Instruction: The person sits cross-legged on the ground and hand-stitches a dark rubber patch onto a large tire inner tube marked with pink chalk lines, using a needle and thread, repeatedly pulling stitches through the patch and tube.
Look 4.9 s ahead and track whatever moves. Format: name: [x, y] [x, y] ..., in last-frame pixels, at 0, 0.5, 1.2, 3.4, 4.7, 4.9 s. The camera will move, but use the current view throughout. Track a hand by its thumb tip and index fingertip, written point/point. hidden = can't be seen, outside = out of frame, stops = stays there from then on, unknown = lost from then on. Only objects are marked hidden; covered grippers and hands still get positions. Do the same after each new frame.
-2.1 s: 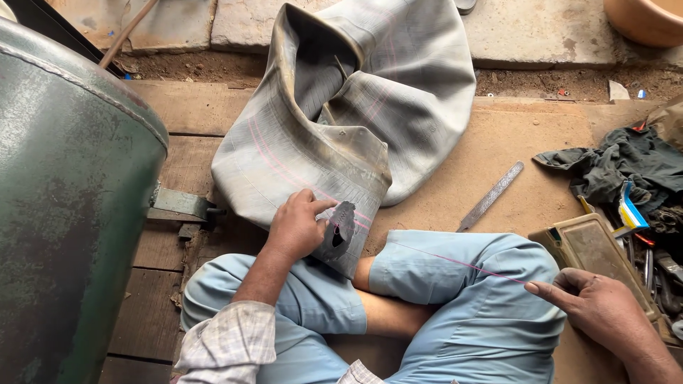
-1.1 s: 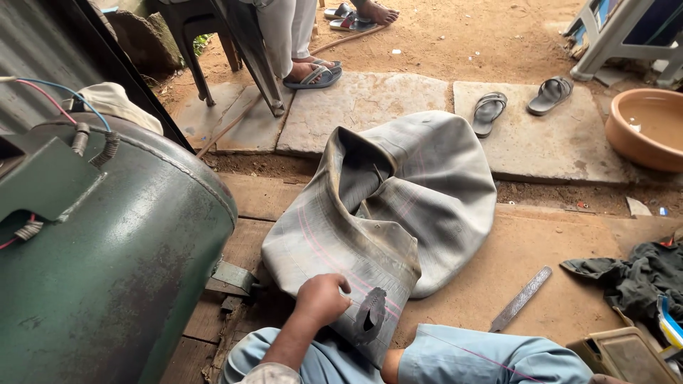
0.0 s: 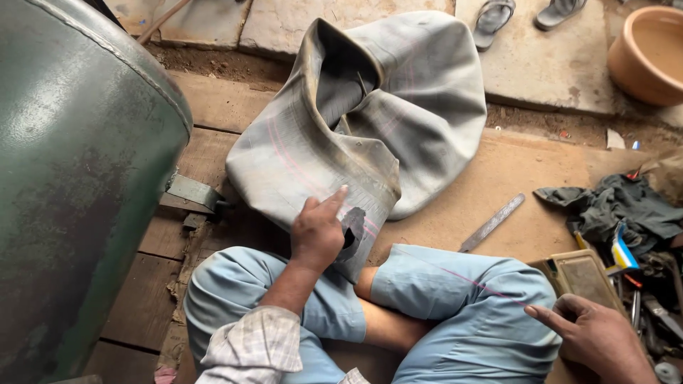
grey rubber inner tube: [352, 141] [351, 139] [353, 140] [358, 140] [327, 142] [328, 141]
needle with pink thread: [523, 306] [522, 299] [518, 298] hidden [337, 226] [339, 229]
left hand: [331, 216]/[341, 191] [332, 227]/[320, 225] [324, 222]/[321, 223] [346, 240]/[339, 249] [311, 225]/[326, 228] [308, 226]/[327, 228]
right hand: [540, 319]/[549, 318] [528, 304]/[556, 319] [523, 304]/[550, 320] [652, 249]/[635, 261] [341, 224]/[337, 223] [342, 229]/[342, 226]

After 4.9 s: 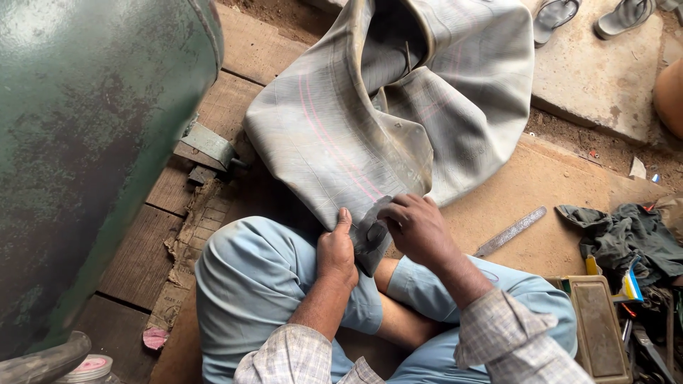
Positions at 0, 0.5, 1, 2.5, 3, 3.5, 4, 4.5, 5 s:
grey rubber inner tube: [382, 119] [392, 122] [399, 120] [400, 120] [400, 119] [398, 125] [390, 123] stops
needle with pink thread: [379, 221] [376, 231] [376, 230] [378, 229] [376, 225] [380, 232] [372, 220] [363, 206] [371, 214]
left hand: [341, 208]/[355, 213] [372, 223]/[356, 211] [367, 223]/[362, 217] [368, 222]/[367, 220] [367, 223]/[367, 221] [372, 227]/[371, 224] [376, 238]/[367, 221] [375, 238]/[374, 232] [365, 237]/[313, 217]
right hand: [382, 222]/[383, 219] [379, 236]/[377, 236] [379, 235]/[375, 235] [383, 235]/[383, 235] [383, 230]/[385, 228] [383, 235]/[386, 234] [372, 222]/[377, 220] [365, 194]/[372, 192] [368, 204]/[365, 203]

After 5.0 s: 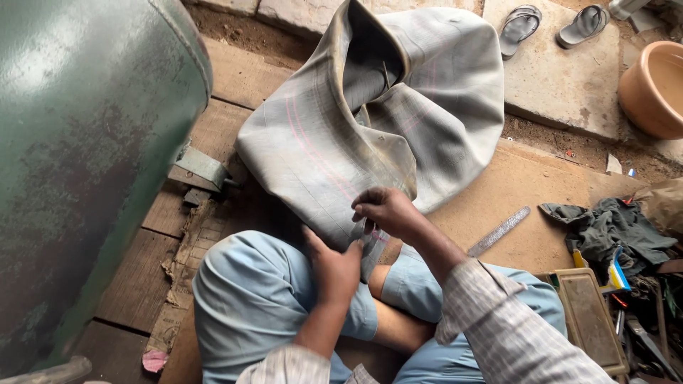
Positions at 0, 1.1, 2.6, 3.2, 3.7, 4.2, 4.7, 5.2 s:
needle with pink thread: [361, 219] [470, 341] [388, 292] [392, 262] [359, 236] [353, 246] [391, 324] [433, 314]
left hand: [357, 241]/[306, 225] [357, 210]/[356, 217] [338, 209]/[340, 215] [335, 212]/[337, 215] [335, 214]/[337, 217] [331, 215]/[334, 217] [341, 209]/[343, 211] [342, 204]/[344, 210]
right hand: [357, 209]/[355, 209] [476, 357]/[475, 356] [392, 300]/[394, 283] [398, 265]/[396, 257] [357, 233]/[363, 233] [352, 262]/[347, 261] outside/[408, 376] [449, 365]/[453, 358]

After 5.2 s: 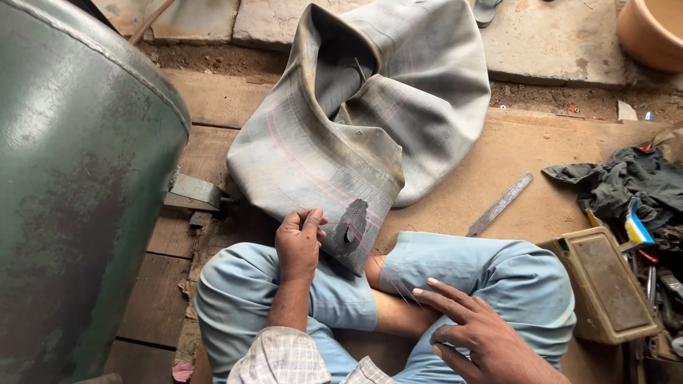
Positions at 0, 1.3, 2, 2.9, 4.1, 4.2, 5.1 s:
needle with pink thread: [416, 304] [361, 245] [349, 216] [363, 222] [357, 213] [362, 191] [468, 167]
left hand: [317, 209]/[320, 214] [325, 183]/[326, 191] [329, 187]/[329, 195] [279, 156]/[279, 162] unknown
right hand: [436, 352]/[439, 345] [371, 252]/[374, 253] [355, 215]/[353, 226] [384, 229]/[379, 227] [380, 206]/[375, 203] [367, 190]/[361, 185] [520, 126]/[512, 125]

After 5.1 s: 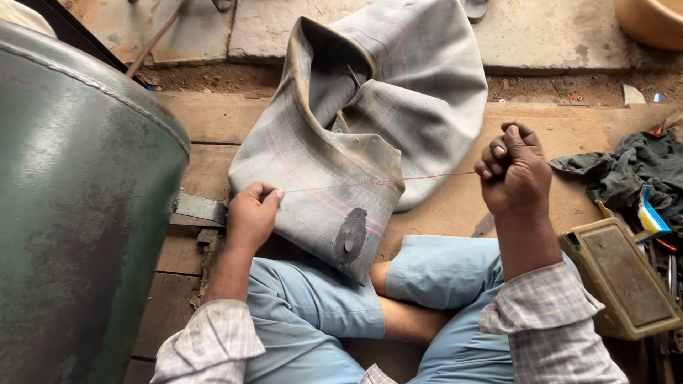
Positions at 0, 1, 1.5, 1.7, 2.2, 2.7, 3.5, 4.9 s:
needle with pink thread: [464, 174] [321, 200] [312, 206] [312, 208] [310, 206] [338, 185] [361, 240] [338, 233]
left hand: [286, 195]/[284, 197] [282, 240]/[235, 227] [354, 242]/[343, 230] [356, 244]/[346, 232] [358, 245]/[351, 233] [353, 247]/[349, 236] [329, 240]/[343, 237] [355, 251]/[347, 235]
right hand: [514, 128]/[506, 127] [322, 201]/[325, 207] [311, 211]/[314, 216] [310, 213]/[312, 217] [307, 206]/[309, 209] [344, 132]/[345, 132] [367, 245]/[368, 241] [341, 232]/[340, 234]

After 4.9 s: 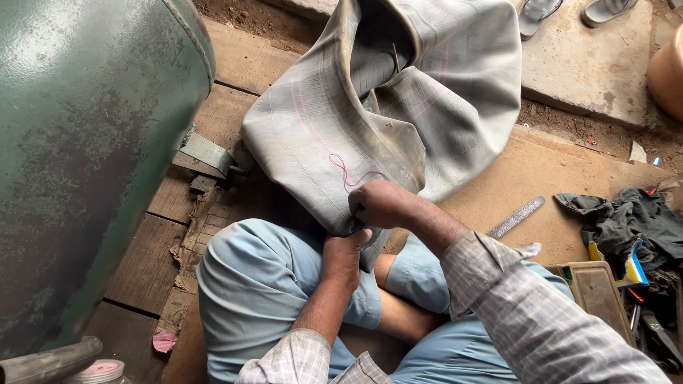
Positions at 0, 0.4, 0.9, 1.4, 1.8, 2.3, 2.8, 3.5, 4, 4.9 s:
grey rubber inner tube: [376, 119] [375, 121] [374, 120] [372, 121] [373, 122] [380, 122] [381, 119] [386, 119] [402, 116] [398, 116]
needle with pink thread: [355, 211] [354, 213] [355, 213] [354, 213] [361, 214] [365, 218] [388, 217] [412, 260] [418, 257] [528, 296]
left hand: [370, 233]/[362, 215] [369, 232]/[362, 218] [369, 231]/[363, 220] [367, 233]/[362, 221] [368, 232]/[362, 222] [367, 231]/[368, 231] [362, 232]/[364, 228] [358, 205]/[325, 208] [360, 207]/[370, 191] [344, 205]/[348, 171]
right hand: [359, 211]/[356, 212] [357, 212]/[358, 211] [360, 214]/[363, 212] [360, 210]/[359, 209] [370, 216]/[370, 215] [373, 228]/[381, 226] [396, 234]/[396, 230] [418, 259]/[417, 261] [421, 258]/[419, 261] [538, 302]/[533, 297]

